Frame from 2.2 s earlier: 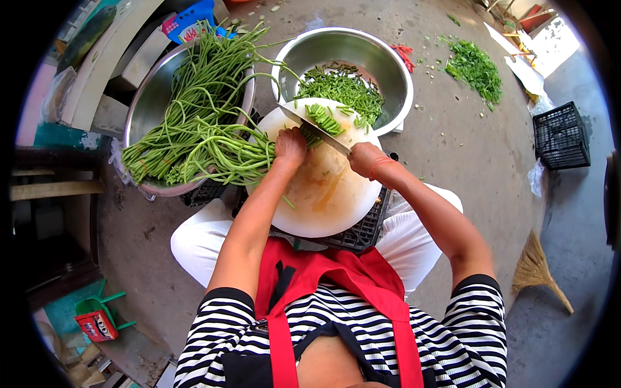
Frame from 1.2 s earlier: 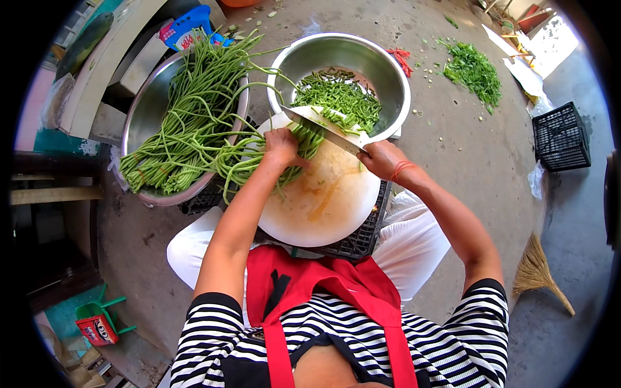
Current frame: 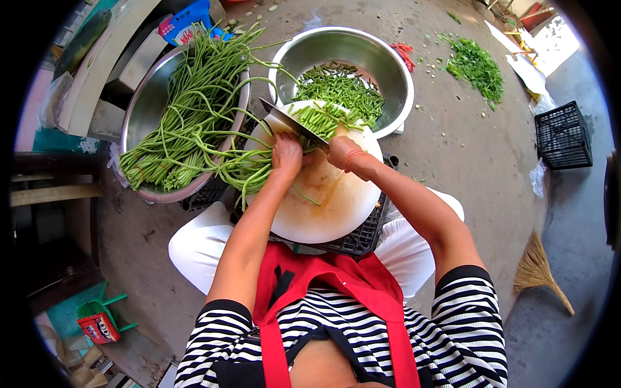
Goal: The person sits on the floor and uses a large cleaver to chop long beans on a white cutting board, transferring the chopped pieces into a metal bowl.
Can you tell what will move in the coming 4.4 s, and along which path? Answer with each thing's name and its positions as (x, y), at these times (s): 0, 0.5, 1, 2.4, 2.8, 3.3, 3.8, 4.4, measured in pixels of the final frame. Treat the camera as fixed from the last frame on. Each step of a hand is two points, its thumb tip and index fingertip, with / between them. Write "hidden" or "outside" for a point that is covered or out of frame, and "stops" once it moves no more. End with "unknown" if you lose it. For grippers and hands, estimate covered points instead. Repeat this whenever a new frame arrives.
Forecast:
steel cleaver with wooden handle: (298, 127) (336, 95) (328, 130) (317, 104) (326, 115) (323, 132) (309, 115) (295, 129)
bunch of green long beans: (260, 164) (273, 147) (265, 163) (274, 162) (282, 147) (282, 148) (291, 157) (292, 159)
left hand: (307, 158)/(290, 138) (324, 138)/(296, 118) (312, 154)/(292, 138) (313, 162)/(299, 141) (316, 152)/(291, 127) (311, 155)/(287, 130) (312, 164)/(291, 139) (305, 165)/(291, 148)
right hand: (331, 152)/(336, 155) (358, 123)/(363, 133) (363, 154)/(369, 156) (340, 129)/(348, 136) (359, 144)/(365, 149) (356, 156)/(364, 163) (332, 144)/(335, 148) (331, 155)/(335, 162)

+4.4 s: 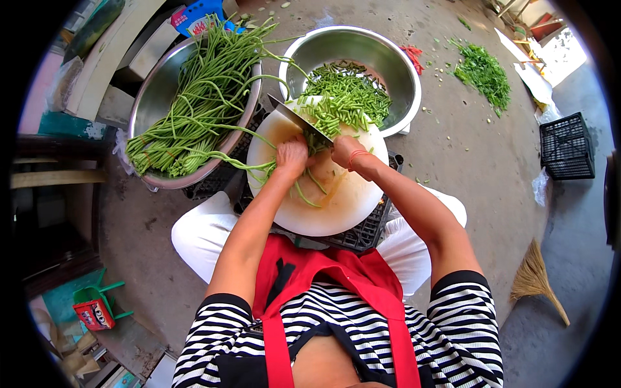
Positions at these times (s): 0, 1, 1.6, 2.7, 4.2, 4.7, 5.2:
steel cleaver with wooden handle: (303, 123) (312, 118) (338, 116) (343, 120) (334, 110) (321, 122) (324, 134)
bunch of green long beans: (298, 153) (311, 151) (305, 151) (310, 146) (321, 129) (319, 136) (321, 144)
left hand: (310, 160)/(298, 142) (322, 155)/(303, 135) (303, 130)/(300, 126) (309, 151)/(286, 131) (333, 140)/(310, 123) (325, 145)/(310, 133) (325, 156)/(310, 143)
right hand: (337, 151)/(341, 157) (344, 148)/(347, 150) (362, 149)/(366, 154) (373, 152)/(378, 156) (367, 137)/(374, 141) (340, 136)/(340, 136) (357, 156)/(365, 159)

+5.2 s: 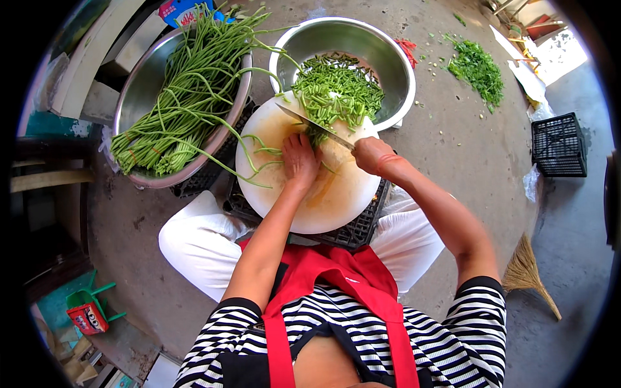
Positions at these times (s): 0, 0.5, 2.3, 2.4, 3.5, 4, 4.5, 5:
steel cleaver with wooden handle: (318, 128) (317, 131) (284, 137) (289, 131) (293, 150) (297, 161) (286, 171) (371, 144)
bunch of green long beans: (314, 138) (307, 145) (293, 161) (292, 162) (287, 169) (289, 175) (285, 178) hidden
pile of chopped bean pieces: (328, 105) (328, 105) (328, 105) (328, 105) (328, 105) (328, 105) (328, 105) (318, 121)
left hand: (319, 150)/(303, 137) (319, 160)/(298, 140) (292, 167)/(289, 156) (291, 168)/(289, 156) (286, 177)/(282, 172) (288, 180)/(284, 177) (285, 184)/(281, 181) (309, 168)/(276, 126)
right hand: (352, 151)/(360, 154) (352, 160)/(359, 163) (316, 163)/(322, 164) (314, 160)/(319, 162) (322, 177)/(327, 180) (329, 187)/(335, 188) (317, 195)/(324, 197) (361, 179)/(363, 168)

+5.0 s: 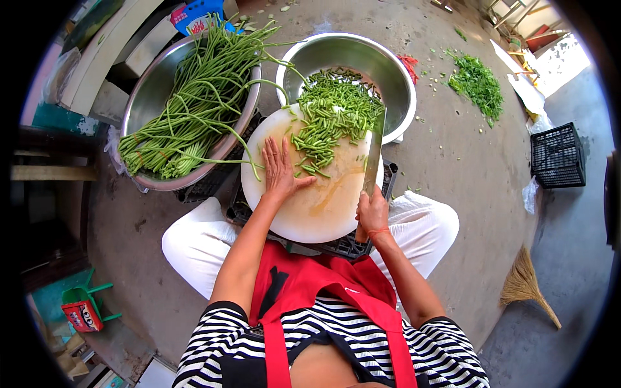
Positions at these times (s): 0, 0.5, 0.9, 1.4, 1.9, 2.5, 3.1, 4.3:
steel cleaver with wooden handle: (374, 158) (360, 111) (339, 151) (320, 161) (320, 161) (320, 161) (320, 161) (336, 150)
bunch of green long beans: (183, 117) (183, 117) (183, 117) (183, 117) (167, 126) (144, 107) (113, 99) (242, 151)
pile of chopped bean pieces: (323, 134) (341, 117) (343, 99) stops
left hand: (313, 179)/(283, 138) (349, 102)/(323, 75) (222, 124)/(231, 127) (160, 139)/(168, 138) (162, 143)/(166, 137) (140, 158)/(141, 154) (166, 129)/(126, 133) (279, 163)/(285, 140)
right hand: (363, 192)/(365, 181) (359, 140)/(357, 142) (355, 193)/(354, 168) (200, 140)/(192, 124) (154, 129)/(147, 118) (116, 108)/(115, 99) unknown

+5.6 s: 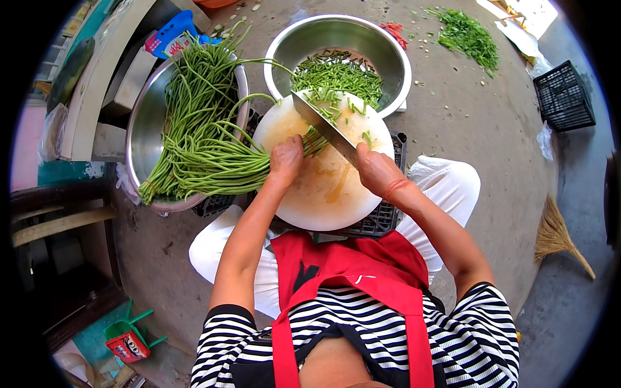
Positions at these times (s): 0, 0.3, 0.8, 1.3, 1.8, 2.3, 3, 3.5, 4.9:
steel cleaver with wooden handle: (328, 130) (306, 108) (318, 76) (329, 120) (323, 106) (356, 115) (371, 135) stops
bunch of green long beans: (241, 165) (241, 163) (249, 154) (245, 153) (248, 153) (253, 152) stops
red rubber band: (308, 145) (314, 141) (314, 121) (313, 117) (312, 113) (312, 108) (324, 126) (326, 105) (339, 99)
left hand: (309, 156)/(295, 144) (311, 158)/(300, 143) (321, 136)/(304, 123) (316, 139)/(302, 129) (321, 143)/(305, 120) (317, 112)/(301, 99) (318, 123)/(325, 121) (318, 83)/(322, 88) (334, 93)/(338, 94)
right hand: (362, 161)/(363, 157) (338, 137)/(338, 131) (356, 105)/(358, 101) (365, 152)/(366, 145) (348, 139)/(350, 133) (373, 155)/(365, 137) (341, 134)/(345, 128) (342, 106)/(350, 104) (345, 97)/(344, 99)

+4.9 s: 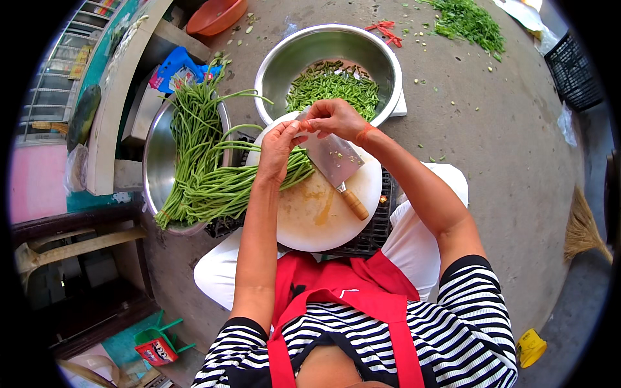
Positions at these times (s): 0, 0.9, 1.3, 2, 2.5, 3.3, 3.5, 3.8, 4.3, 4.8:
steel cleaver with wooden handle: (334, 161) (334, 161) (334, 161) (334, 161) (323, 147) (296, 152) (286, 144) (272, 129) (286, 162) (264, 145)
red rubber band: (304, 125) (304, 125) (324, 124) (372, 143) hidden hidden hidden hidden hidden hidden
left hand: (296, 120)/(304, 120) (290, 130)/(295, 129) (318, 134)/(321, 126) (345, 168)/(333, 145) (287, 189)/(282, 156) (306, 166)/(293, 150) (305, 169)/(292, 150) (305, 170)/(290, 145) (293, 166)/(288, 159) (296, 167)/(285, 157)
right hand: (307, 123)/(309, 124) (313, 127)/(317, 123) (308, 124)/(326, 136) (325, 105)/(337, 100) (349, 196)/(346, 168) (344, 176)/(350, 178) (326, 163)/(336, 167) (313, 149)/(322, 154) (329, 182)/(340, 190) (307, 165)/(319, 175)

